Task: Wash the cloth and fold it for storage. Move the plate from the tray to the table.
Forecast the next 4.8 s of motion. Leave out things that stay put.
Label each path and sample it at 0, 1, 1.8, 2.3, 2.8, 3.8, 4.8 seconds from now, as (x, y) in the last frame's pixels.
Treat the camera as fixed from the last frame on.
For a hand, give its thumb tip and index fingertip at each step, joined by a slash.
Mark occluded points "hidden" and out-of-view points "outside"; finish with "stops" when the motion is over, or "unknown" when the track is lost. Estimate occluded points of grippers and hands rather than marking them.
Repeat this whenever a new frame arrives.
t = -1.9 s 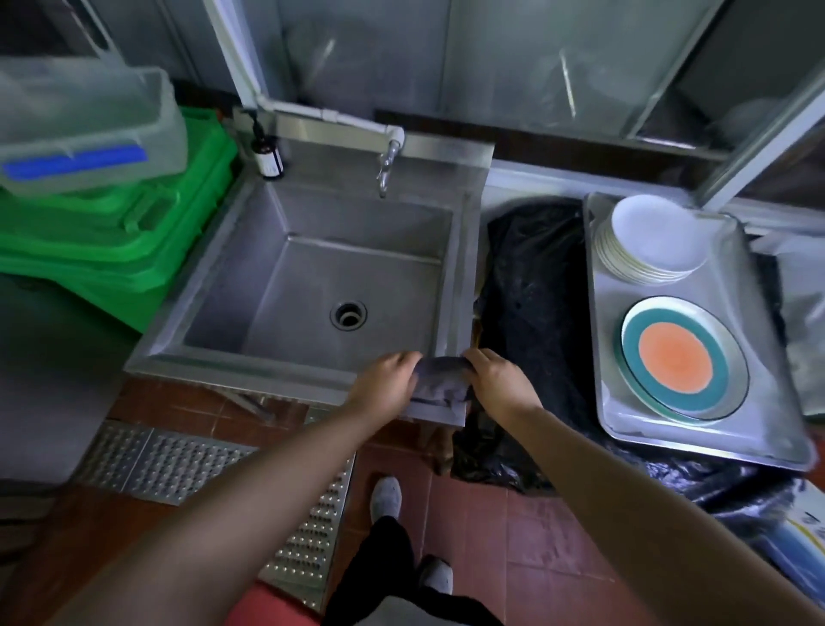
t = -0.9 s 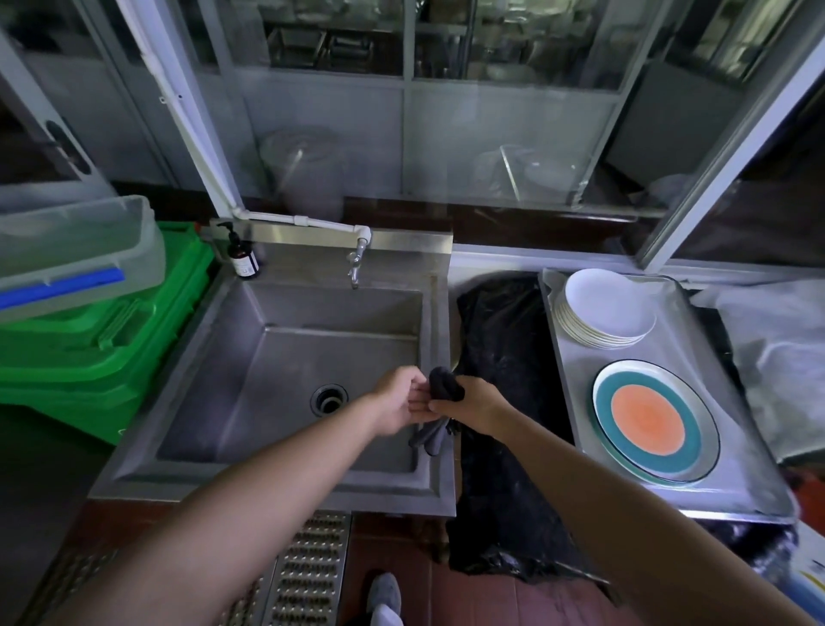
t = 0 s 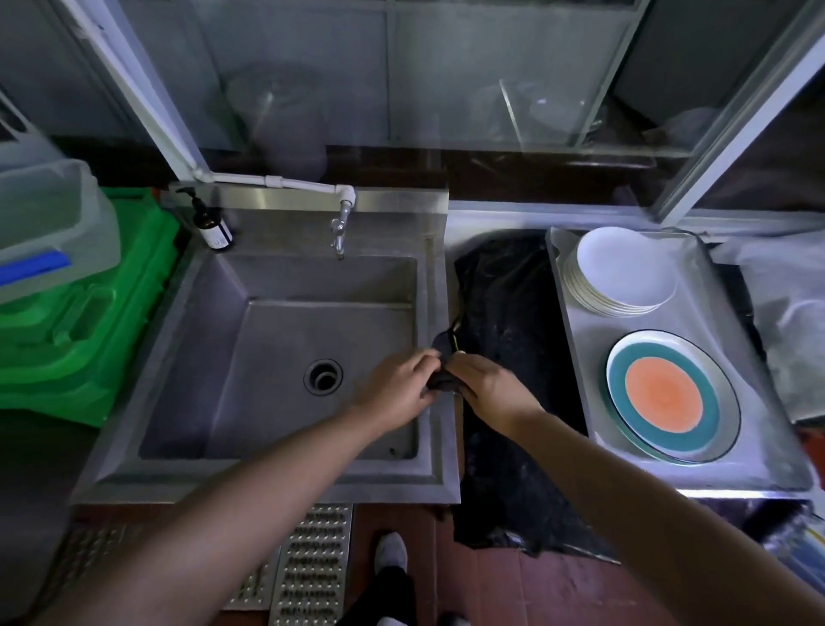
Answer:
dark grey cloth: (445, 365) (439, 459) (442, 458) (468, 445) (468, 445) hidden hidden
teal and orange plate stack: (668, 395) (668, 395) (668, 395) (668, 395) (665, 395) (640, 402) (703, 443)
left hand: (426, 397)/(431, 372) (424, 470)/(434, 440) (424, 459)/(436, 446) (503, 405)/(509, 398) (631, 366)/(631, 372) (626, 370)/(631, 373) (686, 392)/(685, 401)
right hand: (464, 391)/(447, 369) (470, 470)/(461, 449) (473, 434)/(466, 444) (571, 404)/(569, 418) (765, 363)/(730, 386) (738, 394)/(724, 408) outside/(824, 461)

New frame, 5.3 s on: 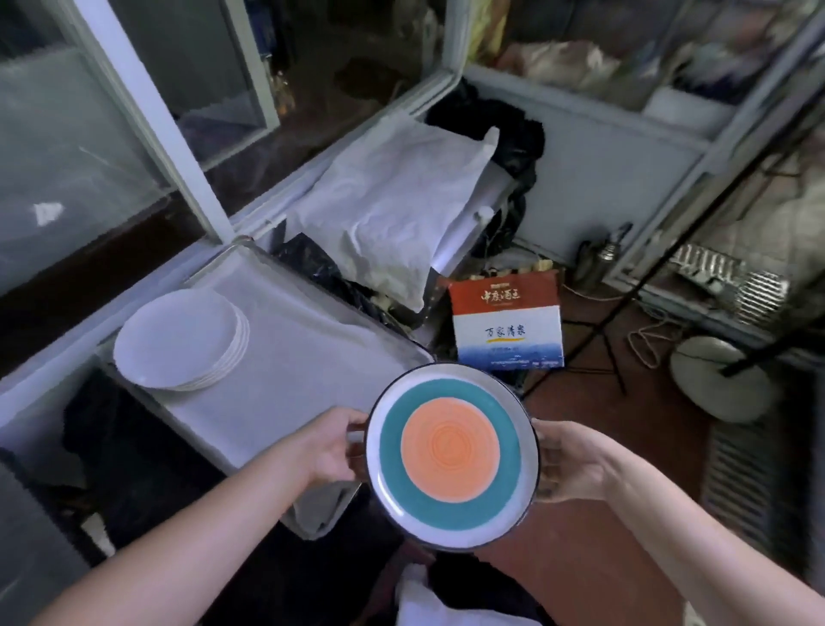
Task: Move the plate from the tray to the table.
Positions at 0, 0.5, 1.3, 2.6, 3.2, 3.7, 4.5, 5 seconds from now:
teal and orange plate stack: (451, 453) (653, 581) outside hidden hidden hidden hidden hidden
left hand: (378, 430)/(375, 436) (607, 505)/(612, 508) outside unknown
right hand: (518, 425)/(515, 442) outside outside unknown

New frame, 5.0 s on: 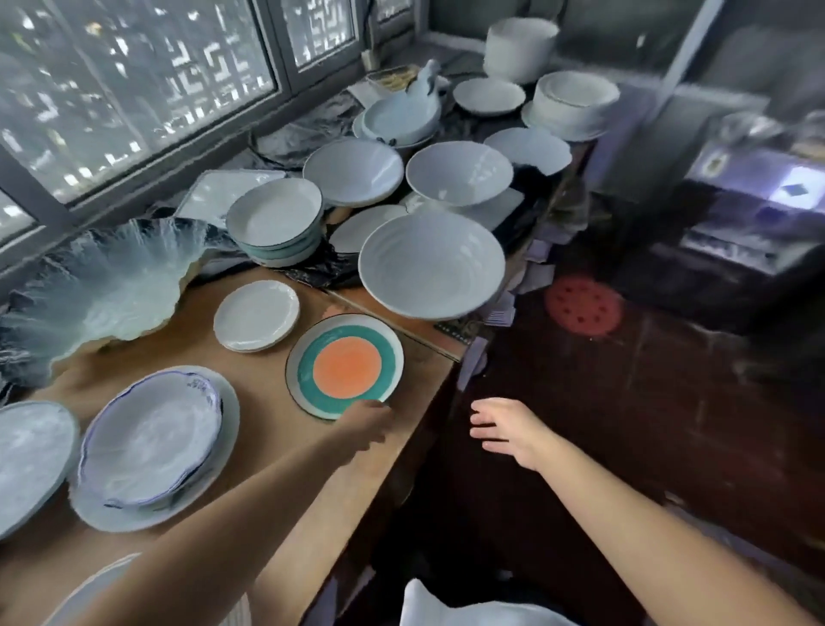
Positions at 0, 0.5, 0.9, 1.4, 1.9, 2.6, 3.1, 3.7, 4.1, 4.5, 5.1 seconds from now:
left hand: (388, 418)/(392, 422) (793, 605)/(787, 614) outside unknown
right hand: (476, 407)/(471, 407) outside outside unknown

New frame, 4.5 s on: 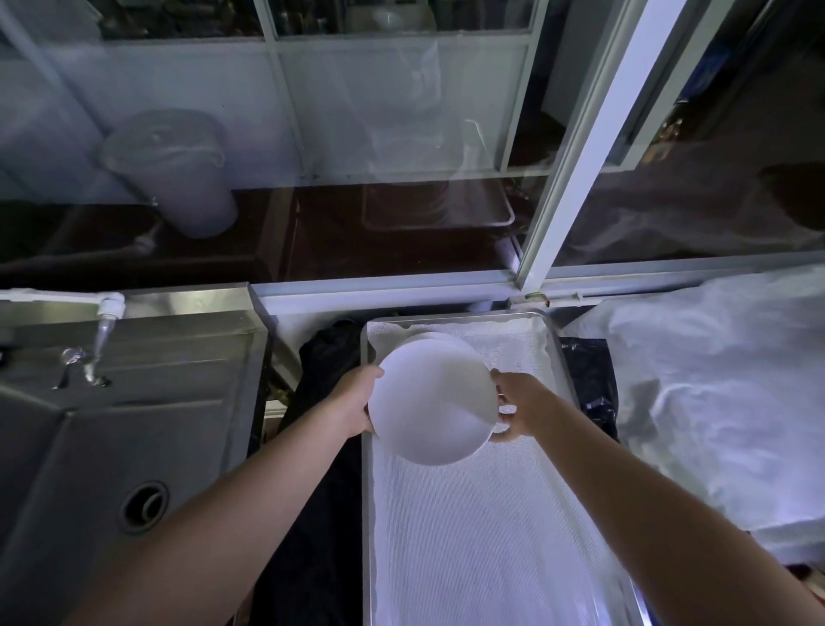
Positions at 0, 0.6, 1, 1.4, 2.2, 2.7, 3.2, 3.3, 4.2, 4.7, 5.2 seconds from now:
taller stack of small white plates: (433, 400) (435, 425) (440, 455) (440, 516) outside hidden hidden hidden hidden hidden hidden
left hand: (382, 377)/(384, 379) (387, 389)/(396, 397) (382, 419)/(395, 432) (385, 480)/(396, 487) unknown
right hand: (486, 385)/(485, 390) (487, 406)/(487, 418) (494, 425)/(489, 445) (500, 483)/(501, 497) outside unknown

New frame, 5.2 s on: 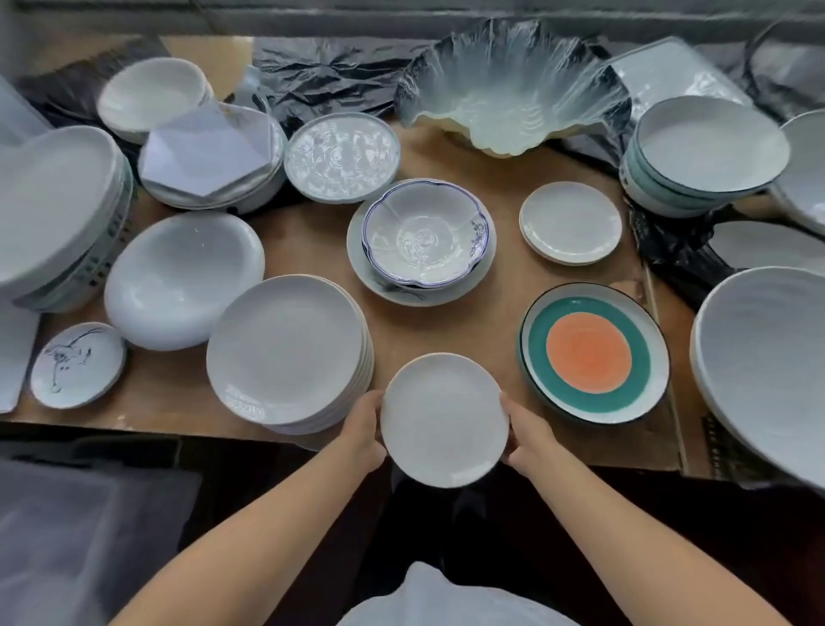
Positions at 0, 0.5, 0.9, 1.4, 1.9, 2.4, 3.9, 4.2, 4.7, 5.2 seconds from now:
taller stack of small white plates: (443, 419) (444, 419) (444, 411) (449, 372) stops
left hand: (398, 404)/(398, 406) (396, 429)/(402, 441) (394, 420)/(403, 433) (401, 382)/(408, 394) (481, 460)/(482, 468) outside unknown
right hand: (488, 392)/(489, 401) (505, 436)/(501, 443) (500, 431)/(496, 433) (503, 398)/(497, 402) (571, 465)/(559, 460) outside unknown

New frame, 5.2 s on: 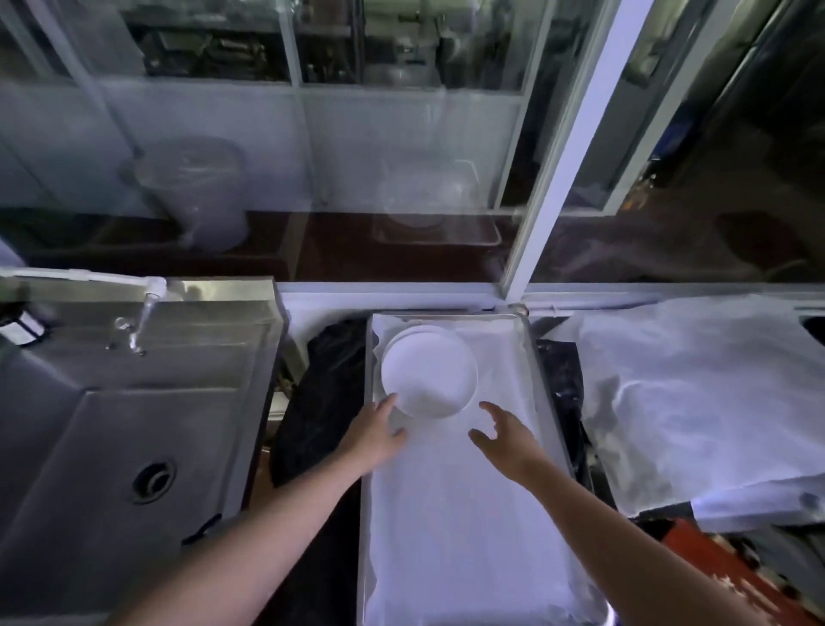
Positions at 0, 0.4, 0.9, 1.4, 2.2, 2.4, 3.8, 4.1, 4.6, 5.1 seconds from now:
shorter stack of small white plates: (429, 372) (429, 372) (430, 368) (432, 371) (444, 438) (422, 491) hidden hidden hidden hidden
left hand: (407, 429)/(397, 392) (424, 420)/(404, 373) (412, 373)/(387, 350) (385, 353)/(388, 363) (388, 416)/(394, 431) (351, 489)/(360, 498) unknown
right hand: (472, 431)/(483, 401) (443, 421)/(449, 369) (458, 368)/(479, 350) (467, 356)/(467, 364) (492, 422)/(493, 430) (471, 463)/(472, 467) unknown

